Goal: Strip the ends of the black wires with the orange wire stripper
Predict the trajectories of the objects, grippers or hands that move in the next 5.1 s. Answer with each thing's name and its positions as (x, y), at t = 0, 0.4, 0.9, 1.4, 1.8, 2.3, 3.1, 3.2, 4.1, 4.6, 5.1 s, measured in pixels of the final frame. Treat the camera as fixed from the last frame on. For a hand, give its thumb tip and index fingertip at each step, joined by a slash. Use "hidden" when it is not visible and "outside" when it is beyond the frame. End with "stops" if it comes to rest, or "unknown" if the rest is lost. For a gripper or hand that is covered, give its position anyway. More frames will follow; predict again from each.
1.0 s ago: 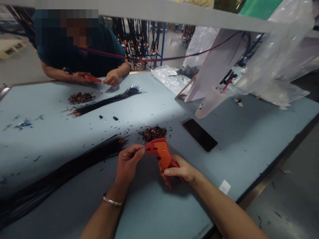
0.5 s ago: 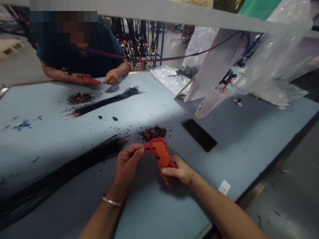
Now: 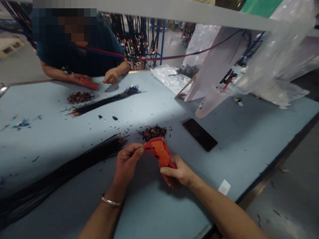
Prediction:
orange wire stripper: (162, 153) (163, 152) (165, 149) (169, 146) (167, 148) (159, 163) (156, 159) (156, 158) (153, 155) (152, 151) (152, 149)
left hand: (143, 147)/(144, 152) (144, 147)/(145, 151) (146, 146)/(146, 151) (141, 144)/(142, 148) (144, 145)/(143, 150) (149, 150)/(148, 151) (156, 156)/(154, 155) (156, 156)/(155, 154) (152, 154)/(153, 148) (151, 153)/(150, 149) (147, 148)/(147, 150)
right hand: (159, 169)/(166, 174) (160, 168)/(166, 172) (163, 164)/(167, 169) (167, 164)/(162, 160) (165, 169)/(160, 164) (164, 168)/(158, 154) (164, 162)/(159, 148) (163, 161)/(159, 147) (162, 159)/(157, 149) (160, 156)/(157, 152) (158, 156)/(157, 151)

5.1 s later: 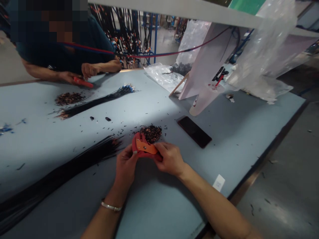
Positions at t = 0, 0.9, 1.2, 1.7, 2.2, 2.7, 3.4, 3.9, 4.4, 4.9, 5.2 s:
orange wire stripper: (148, 149) (153, 152) (163, 142) (163, 146) (161, 151) stops
short black wire: hidden (127, 145) (131, 146) (134, 146) (137, 148) (136, 149) stops
left hand: (143, 148)/(142, 150) (128, 145)/(131, 146) (134, 145)/(137, 146) (137, 146)/(139, 148) (140, 148)/(143, 148) (139, 149)/(142, 151) stops
right hand: (155, 156)/(153, 150) (152, 168)/(152, 166) (160, 156)/(156, 150) (166, 159)/(158, 158) (165, 169)/(156, 166) (166, 174)/(156, 170) (165, 173)/(156, 167) (165, 175)/(156, 168) (163, 175)/(157, 170) stops

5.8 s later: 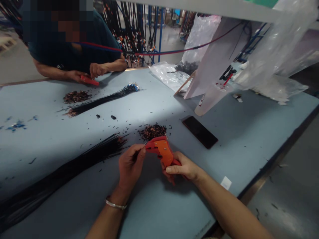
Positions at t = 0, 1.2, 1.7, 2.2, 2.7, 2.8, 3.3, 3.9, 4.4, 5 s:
orange wire stripper: (165, 153) (170, 143) (167, 147) (161, 153) (157, 156) (157, 156) (156, 154) (153, 149) (161, 142) (167, 145)
left hand: (145, 149)/(147, 151) (139, 144)/(140, 147) (143, 146)/(144, 149) (149, 148)/(151, 150) (154, 152)/(155, 149) (155, 152)/(156, 151) (154, 153)/(155, 151) (151, 150)/(151, 150) (147, 145)/(148, 145) (143, 144)/(144, 145)
right hand: (165, 171)/(166, 171) (170, 157)/(168, 159) (166, 168)/(161, 164) (163, 163)/(160, 151) (164, 161)/(159, 147) (164, 161)/(159, 147) (164, 158)/(160, 152) (162, 155)/(160, 152) (159, 154)/(159, 150) (168, 160)/(160, 157)

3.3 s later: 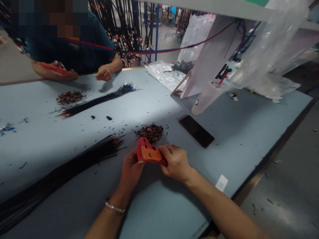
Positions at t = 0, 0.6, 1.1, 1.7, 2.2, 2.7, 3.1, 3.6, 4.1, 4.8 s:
orange wire stripper: (153, 155) (150, 150) (157, 142) (163, 146) (160, 151) (163, 146) (162, 147) (161, 146) (164, 150) (162, 154)
short black wire: (136, 156) (135, 155) (139, 147) (135, 146) (135, 147) (134, 145) (136, 148) (136, 148) (134, 153) (136, 150)
left hand: (150, 154)/(151, 152) (148, 151)/(148, 150) (143, 147)/(144, 146) (139, 145)/(141, 146) (139, 146)/(143, 146) (139, 145)/(141, 146) (143, 146)/(145, 147) (145, 146)/(144, 148) (143, 148)/(141, 148) (143, 147)/(144, 147)
right hand: (160, 159)/(157, 152) (159, 156)/(156, 153) (156, 155)/(155, 150) (164, 161)/(156, 158) (162, 170)/(154, 165) (163, 164)/(156, 159) (162, 163)/(155, 157) (160, 161)/(153, 155) (165, 160)/(157, 158) (164, 170)/(156, 166)

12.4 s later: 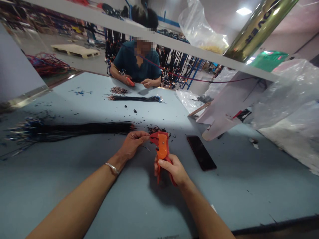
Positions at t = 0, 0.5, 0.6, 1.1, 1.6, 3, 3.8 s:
orange wire stripper: (163, 150) (163, 151) (163, 150) (162, 150) (161, 149) (166, 145) (157, 149)
left hand: (151, 137)/(149, 137) (151, 137)/(150, 137) (151, 137)/(150, 138) (150, 137)/(150, 138) (151, 137)/(150, 137) (154, 136)/(151, 140) (159, 146)/(157, 146)
right hand: (158, 160)/(156, 161) (157, 162)/(155, 161) (157, 161)/(155, 161) (156, 159)/(158, 167) (155, 157)/(159, 166) (161, 156)/(164, 157) (161, 155)/(161, 144)

